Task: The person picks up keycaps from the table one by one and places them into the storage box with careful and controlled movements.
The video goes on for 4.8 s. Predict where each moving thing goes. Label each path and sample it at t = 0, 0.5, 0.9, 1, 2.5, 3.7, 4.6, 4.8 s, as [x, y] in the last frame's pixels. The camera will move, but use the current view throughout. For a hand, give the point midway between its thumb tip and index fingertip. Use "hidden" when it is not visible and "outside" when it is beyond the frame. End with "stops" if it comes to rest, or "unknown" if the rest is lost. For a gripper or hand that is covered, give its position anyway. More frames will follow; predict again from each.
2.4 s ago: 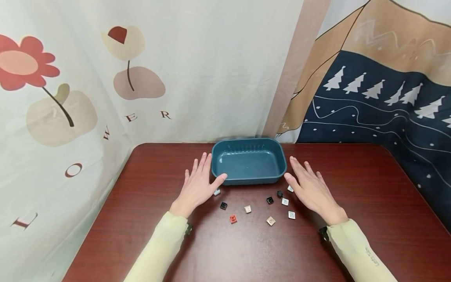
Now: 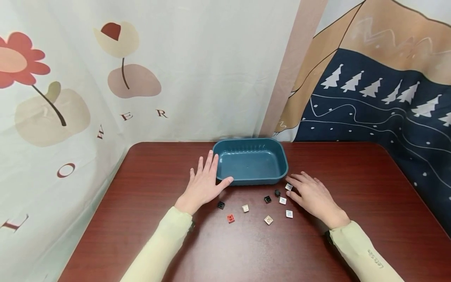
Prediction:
white keycap: [289, 187] [291, 190] [296, 187] [299, 183] [273, 163] [264, 172] stops
right hand: [282, 187] [284, 191] [290, 188] [292, 185] [265, 164] [263, 161] [283, 187] [282, 194]

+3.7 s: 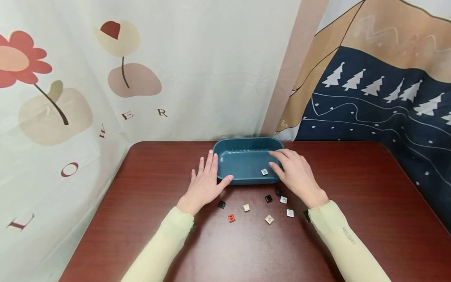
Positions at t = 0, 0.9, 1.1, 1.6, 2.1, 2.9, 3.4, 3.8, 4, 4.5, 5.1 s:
white keycap: [290, 213] [290, 213] [290, 213] [290, 213] [290, 213] [289, 214] [288, 213] [285, 203] [284, 198] [281, 185] [273, 174]
right hand: [264, 160] [283, 186] [283, 193] [282, 204] [279, 211] [281, 215] [281, 213] [279, 203] [278, 198] [275, 186] [267, 176]

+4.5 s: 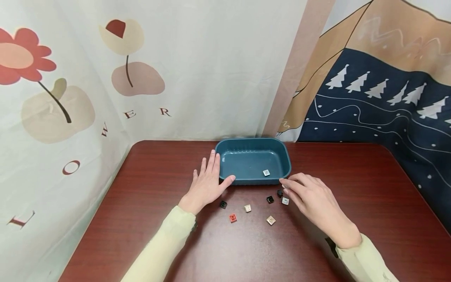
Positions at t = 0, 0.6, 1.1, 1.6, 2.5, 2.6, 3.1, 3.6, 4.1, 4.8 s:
white keycap: [284, 186] [276, 176] [268, 168] [263, 168] [256, 178] stops
right hand: [277, 187] [269, 177] [261, 169] [256, 168] [252, 167] [253, 167] [262, 171] [272, 185] [278, 199] [275, 206]

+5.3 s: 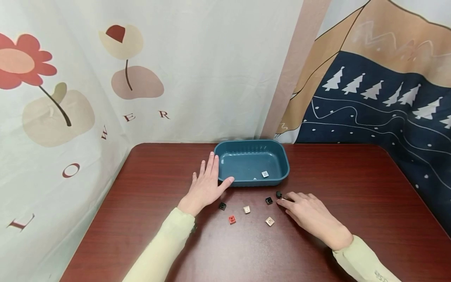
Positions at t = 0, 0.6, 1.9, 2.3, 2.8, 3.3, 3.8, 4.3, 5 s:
white keycap: [284, 206] [285, 207] [283, 185] [280, 174] [275, 166] [271, 165] [268, 165] [259, 169] [253, 175]
right hand: [276, 207] [281, 207] [275, 186] [272, 175] [267, 167] [262, 166] [260, 166] [254, 167] [260, 172]

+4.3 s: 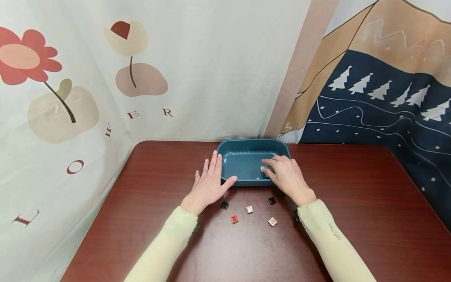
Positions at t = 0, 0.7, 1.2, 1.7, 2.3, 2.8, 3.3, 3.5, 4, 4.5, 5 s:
beige keycap: [273, 222] [273, 222] [273, 222] [273, 222] [273, 222] [273, 222] hidden hidden hidden hidden [273, 196]
right hand: [257, 166] [263, 172] [263, 182] [262, 196] [261, 213] [261, 223] [263, 226] [264, 226] [265, 224] [265, 214] [265, 198]

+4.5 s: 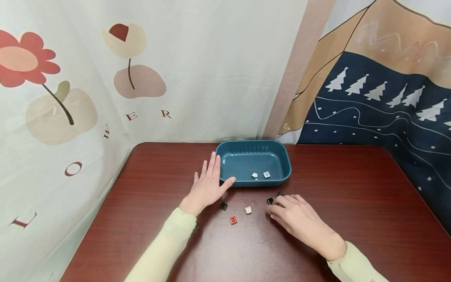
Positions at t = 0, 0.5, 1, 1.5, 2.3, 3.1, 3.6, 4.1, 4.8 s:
beige keycap: hidden [271, 197] [270, 180] [269, 170] [264, 165] stops
right hand: [263, 214] [263, 198] [262, 183] [260, 171] [256, 166] [261, 168] [271, 184] [274, 195] [272, 199]

